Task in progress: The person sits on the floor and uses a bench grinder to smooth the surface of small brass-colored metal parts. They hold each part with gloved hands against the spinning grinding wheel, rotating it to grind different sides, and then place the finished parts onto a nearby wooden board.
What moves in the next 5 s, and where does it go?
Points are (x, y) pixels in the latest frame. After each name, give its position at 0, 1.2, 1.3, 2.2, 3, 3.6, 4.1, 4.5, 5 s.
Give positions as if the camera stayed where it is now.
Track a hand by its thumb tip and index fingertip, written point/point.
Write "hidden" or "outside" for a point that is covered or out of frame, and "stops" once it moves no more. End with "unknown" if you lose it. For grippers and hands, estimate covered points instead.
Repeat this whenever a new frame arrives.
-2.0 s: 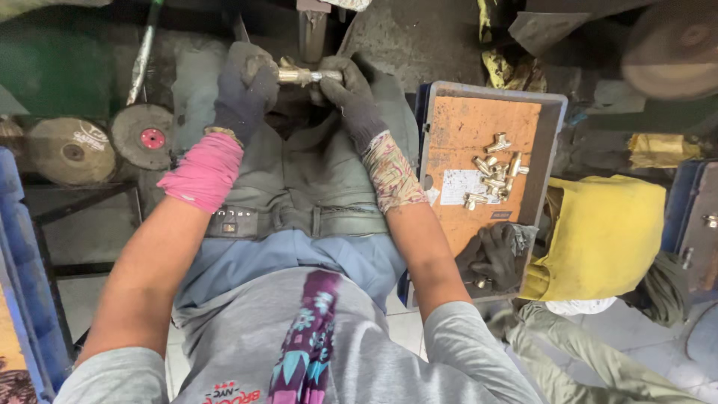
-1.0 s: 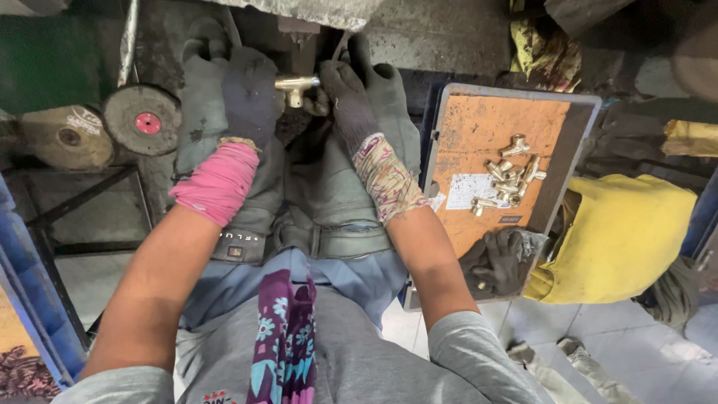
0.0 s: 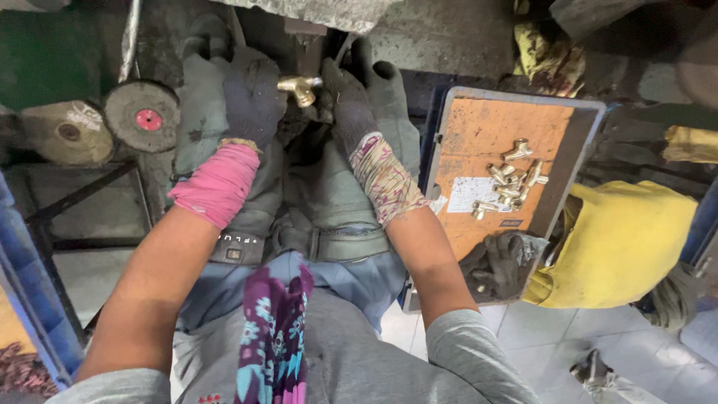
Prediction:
brass tee fitting: (297, 86) (304, 81) (305, 84) (304, 80) (316, 87) (350, 233) (340, 233) (309, 136) (300, 69)
steel holder rod: (319, 82) (331, 82) (329, 83) (339, 83) (348, 134) (357, 189) (369, 202) (350, 131) (330, 72)
left hand: (280, 70)/(274, 65) (280, 63)/(278, 65) (283, 65)/(278, 62) (280, 63)/(273, 61) (293, 70)/(284, 69) (342, 246)/(348, 259) (321, 245)/(328, 251) (285, 133)/(286, 130) (278, 58)/(275, 58)
right hand: (331, 63)/(323, 82) (340, 84)/(337, 66) (338, 78)/(332, 68) (336, 78)/(334, 62) (337, 63)/(327, 78) (359, 198)/(345, 157) (366, 208)/(366, 163) (350, 134)/(347, 117) (335, 73)/(336, 59)

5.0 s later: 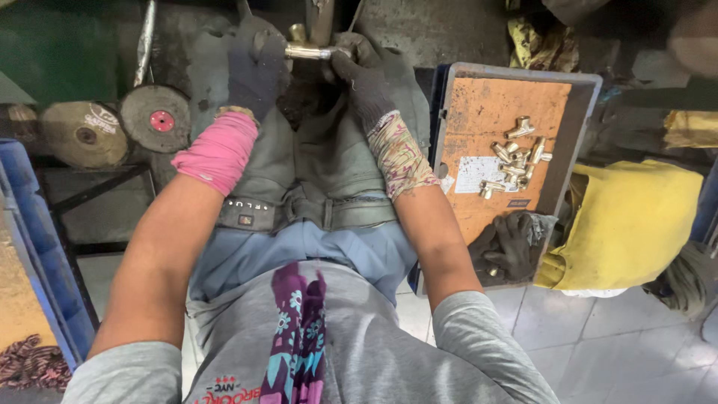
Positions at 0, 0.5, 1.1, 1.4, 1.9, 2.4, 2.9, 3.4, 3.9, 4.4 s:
brass tee fitting: (301, 50) (306, 58) (335, 80) (339, 72) (327, 59) (328, 64) (316, 50) (322, 69) (317, 46) (326, 67)
steel holder rod: (330, 54) (328, 66) (372, 84) (372, 76) (362, 65) (357, 67) (340, 56) (330, 71) (346, 47) (335, 68)
left hand: (279, 39)/(276, 40) (288, 56)/(278, 43) (293, 47)/(309, 66) (299, 42)/(319, 75) (299, 53)/(307, 65) (296, 45)/(300, 51) (294, 41)/(289, 43) (306, 78)/(301, 55) (290, 41)/(286, 49) (308, 64)/(302, 55)
right hand: (334, 54)/(335, 41) (336, 55)/(328, 54) (364, 88)/(371, 72) (373, 86)/(382, 66) (358, 64)/(362, 57) (354, 66)/(349, 56) (341, 50)/(338, 42) (341, 50)/(333, 63) (341, 49)/(339, 33) (346, 51)/(336, 57)

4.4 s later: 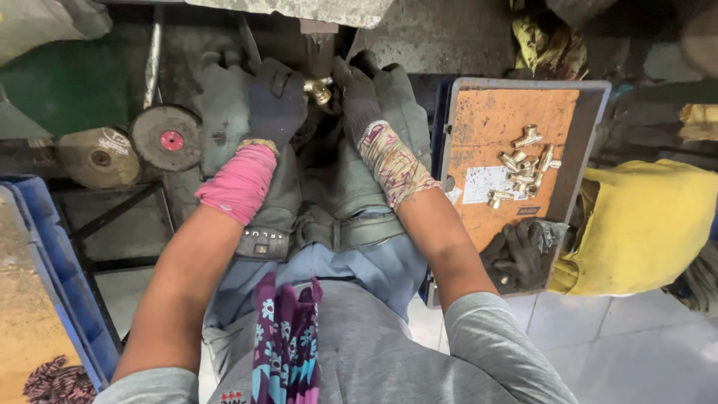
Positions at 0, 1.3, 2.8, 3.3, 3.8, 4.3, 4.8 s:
brass tee fitting: (317, 89) hidden hidden hidden (29, 375) hidden hidden
brass tee fitting: hidden hidden (524, 195) (511, 195) (371, 158) (295, 69) (302, 65)
steel holder rod: (330, 81) (465, 185) (516, 211) (505, 213) (408, 162) (326, 66) (322, 62)
left hand: (300, 84)/(294, 75) (66, 179)/(53, 180) (211, 135)/(209, 136) (216, 129)/(208, 117) (317, 163)/(317, 155) (270, 59)/(266, 54) (278, 62)/(270, 47)
right hand: (340, 63)/(330, 69) (479, 186)/(472, 192) (512, 216)/(510, 222) (508, 222)/(503, 219) (430, 162)/(412, 154) (329, 60)/(324, 53) (330, 54)/(322, 49)

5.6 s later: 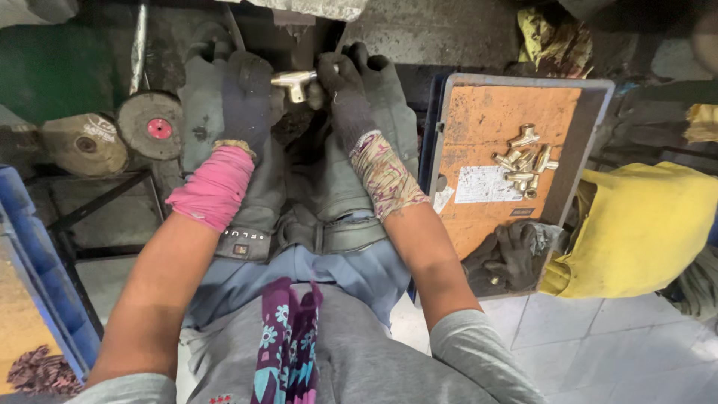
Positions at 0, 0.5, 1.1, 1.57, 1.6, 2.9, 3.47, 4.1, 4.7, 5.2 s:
brass tee fitting: (292, 82) (297, 82) (291, 81) (301, 82) (301, 81) (301, 75) (300, 85) (131, 148) hidden hidden
steel holder rod: (313, 74) (314, 76) (316, 75) (327, 79) (327, 79) (337, 77) (315, 77) (456, 157) (499, 206) (531, 200)
left hand: (263, 68)/(261, 63) (268, 70)/(265, 69) (262, 69)/(253, 59) (279, 77)/(269, 67) (278, 76)/(267, 65) (274, 68)/(268, 63) (279, 71)/(271, 67) (180, 156)/(176, 161) (183, 169)/(181, 172) (198, 152)/(193, 158)
right hand: (326, 61)/(318, 63) (325, 60)/(318, 71) (333, 97)/(332, 65) (329, 81)/(328, 63) (329, 81)/(328, 63) (336, 81)/(333, 77) (326, 59)/(319, 65) (480, 153)/(467, 154) (516, 205)/(515, 206) (539, 207)/(540, 207)

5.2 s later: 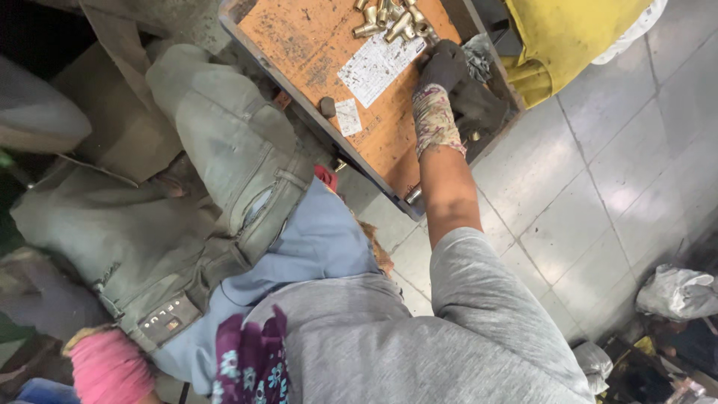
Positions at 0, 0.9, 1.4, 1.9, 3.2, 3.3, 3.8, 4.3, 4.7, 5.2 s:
brass tee fitting: hidden (264, 74) (144, 202) (96, 190) (89, 113) (88, 110) (74, 144) (84, 141) (84, 126) (100, 131)
steel holder rod: (431, 43) (302, 72) (190, 175) (137, 154) (132, 80) (131, 75) (99, 113) (110, 107) (105, 107) (107, 114)
small dark round block: (326, 107) (326, 107) (326, 107) (335, 87) hidden hidden (251, 18) hidden hidden hidden
left hand: (35, 258)/(43, 264) (39, 232)/(51, 230) (103, 210)/(125, 198) (61, 209)/(85, 202) (80, 111)/(88, 105) (82, 111)/(84, 107) (45, 157)/(61, 153) (53, 162)/(64, 151) (69, 149)/(67, 141) (79, 133)/(82, 135)
right hand: (442, 42)/(444, 42) (309, 69)/(303, 52) (212, 186)/(174, 153) (330, 90)/(333, 78) (80, 129)/(93, 126) (76, 121)/(97, 123) (241, 36)/(249, 13) (142, 85)/(127, 57) (108, 98)/(103, 94) (102, 101)/(96, 102)

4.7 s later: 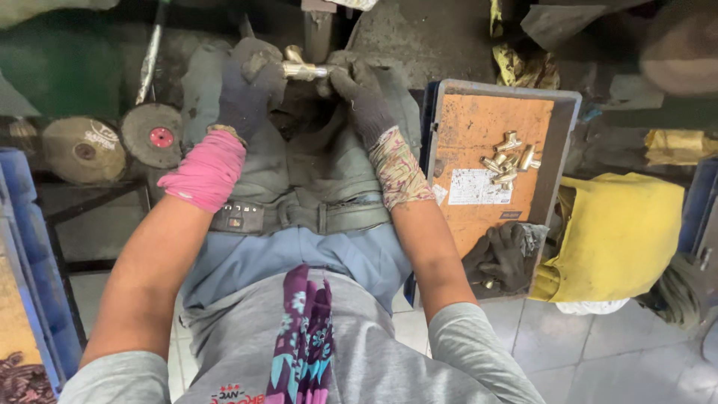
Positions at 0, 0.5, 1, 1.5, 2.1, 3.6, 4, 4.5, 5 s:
brass tee fitting: (297, 68) (294, 77) (294, 77) (295, 80) (294, 90) (297, 74) (303, 77) (307, 78) (295, 70)
steel holder rod: (324, 72) (313, 74) (315, 75) (315, 75) (310, 84) (323, 72) (321, 72) (322, 74) (328, 72)
left hand: (272, 72)/(272, 65) (279, 65)/(275, 66) (275, 66)/(268, 65) (274, 63)/(272, 68) (270, 77)/(251, 71) (277, 63)/(273, 62) (282, 65)/(279, 61) (283, 59)/(277, 59) (277, 73)/(269, 65)
right hand: (335, 70)/(331, 64) (321, 65)/(314, 61) (324, 62)/(316, 69) (328, 67)/(319, 66) (320, 68)/(313, 80) (322, 73)/(321, 62) (327, 65)/(321, 67) (331, 58)/(324, 78) (324, 84)/(326, 62)

